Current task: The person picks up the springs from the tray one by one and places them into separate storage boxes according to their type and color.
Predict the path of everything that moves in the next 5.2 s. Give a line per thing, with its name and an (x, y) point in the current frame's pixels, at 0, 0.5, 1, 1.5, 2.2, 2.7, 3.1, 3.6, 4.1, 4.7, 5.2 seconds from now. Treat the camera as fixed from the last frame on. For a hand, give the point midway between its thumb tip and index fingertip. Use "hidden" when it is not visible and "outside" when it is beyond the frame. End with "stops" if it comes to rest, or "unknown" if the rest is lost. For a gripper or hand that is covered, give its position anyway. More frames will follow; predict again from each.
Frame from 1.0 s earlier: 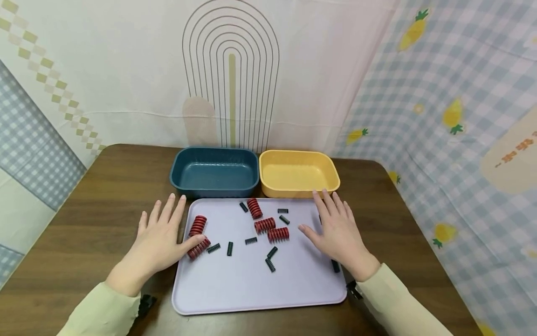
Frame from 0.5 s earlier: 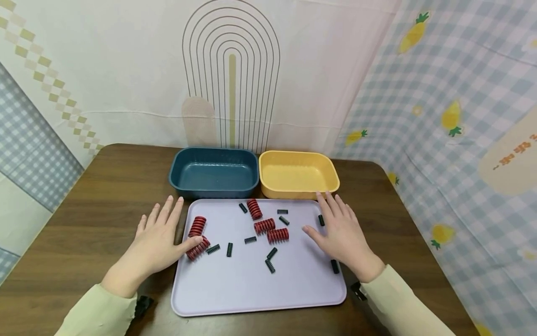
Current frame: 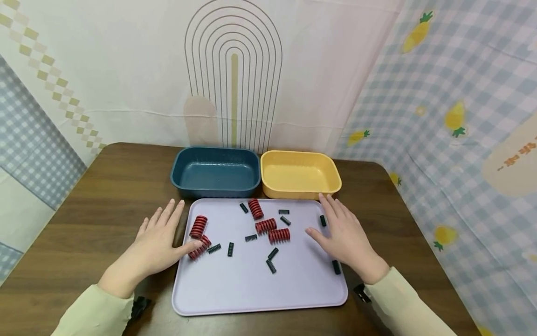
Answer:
small dark green spring: (336, 267) (336, 267) (336, 267) (336, 265) (331, 245) (326, 190) (323, 183) (322, 183) (307, 177) stops
left hand: (195, 220) (193, 240) (193, 245) stops
right hand: (315, 212) (325, 227) (332, 253) (332, 264) (328, 244) (325, 190) (323, 181) (323, 181) (328, 184) (326, 214) (322, 219)

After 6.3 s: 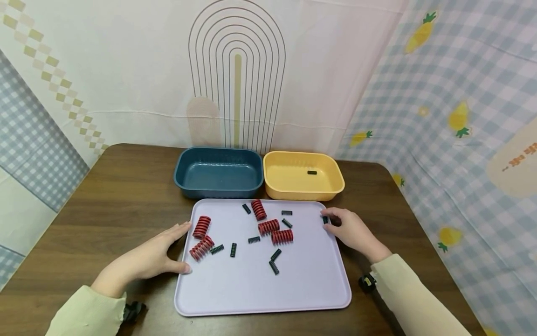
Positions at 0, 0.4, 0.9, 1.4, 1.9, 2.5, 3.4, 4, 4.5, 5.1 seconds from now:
small dark green spring: (326, 219) (328, 212) (326, 204) (327, 180) (319, 187) (302, 187) hidden hidden hidden hidden
large red spring: (282, 237) (282, 237) (282, 237) (282, 237) (282, 237) (282, 237) (282, 237) (283, 238) (283, 240) (280, 218)
right hand: (324, 218) (327, 211) (326, 202) (325, 179) (324, 178) (315, 185) (287, 233) (286, 237) (286, 243) (282, 221)

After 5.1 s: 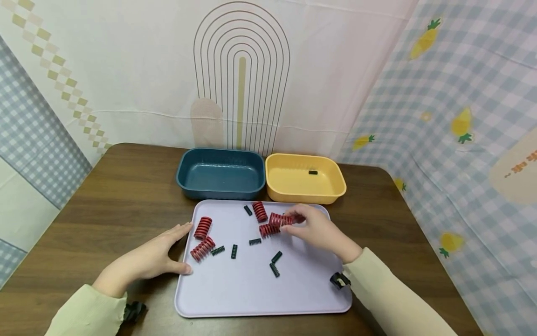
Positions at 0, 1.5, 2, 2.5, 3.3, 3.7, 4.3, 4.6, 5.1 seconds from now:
large red spring: (282, 220) (247, 184) (249, 185) (245, 171) stops
right hand: (284, 223) (250, 184) (249, 184) (256, 186) (291, 221) (293, 226) stops

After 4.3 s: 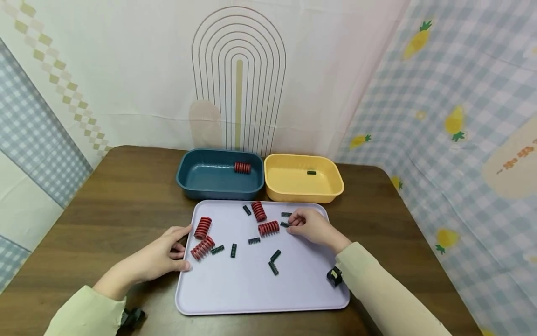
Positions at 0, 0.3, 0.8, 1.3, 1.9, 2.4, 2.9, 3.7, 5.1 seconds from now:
small dark green spring: (284, 225) (285, 224) (285, 224) (286, 227) (294, 213) (312, 190) (313, 182) (308, 187) (309, 174)
right hand: (290, 226) (290, 227) (290, 227) (292, 228) (300, 215) (317, 193) (318, 184) (314, 188) (307, 201)

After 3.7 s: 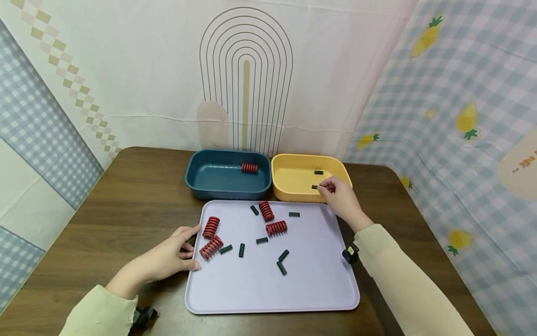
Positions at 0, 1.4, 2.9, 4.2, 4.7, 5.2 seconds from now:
small dark green spring: (315, 187) (317, 174) stops
small dark green spring: (284, 255) (284, 255) (283, 255) (287, 249) (299, 224) (316, 194)
right hand: (321, 188) (315, 201) (287, 253) (293, 250) (306, 227) (321, 198)

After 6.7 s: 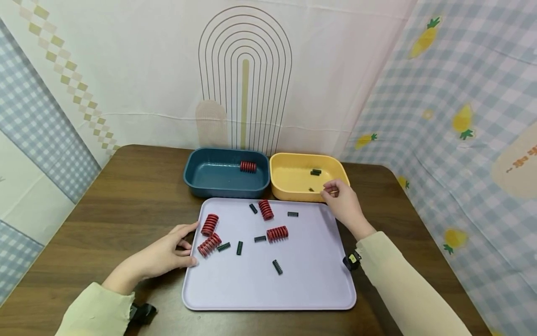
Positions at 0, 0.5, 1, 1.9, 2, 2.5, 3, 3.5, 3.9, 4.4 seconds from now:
small dark green spring: (293, 214) (293, 214) (293, 214) (292, 214) (292, 215) (291, 218) (293, 216) (303, 202) (316, 190) (325, 186)
right hand: (324, 190) (321, 194) (312, 201) (295, 216) (295, 217) (295, 220) (298, 219) (307, 205) (319, 193) (328, 190)

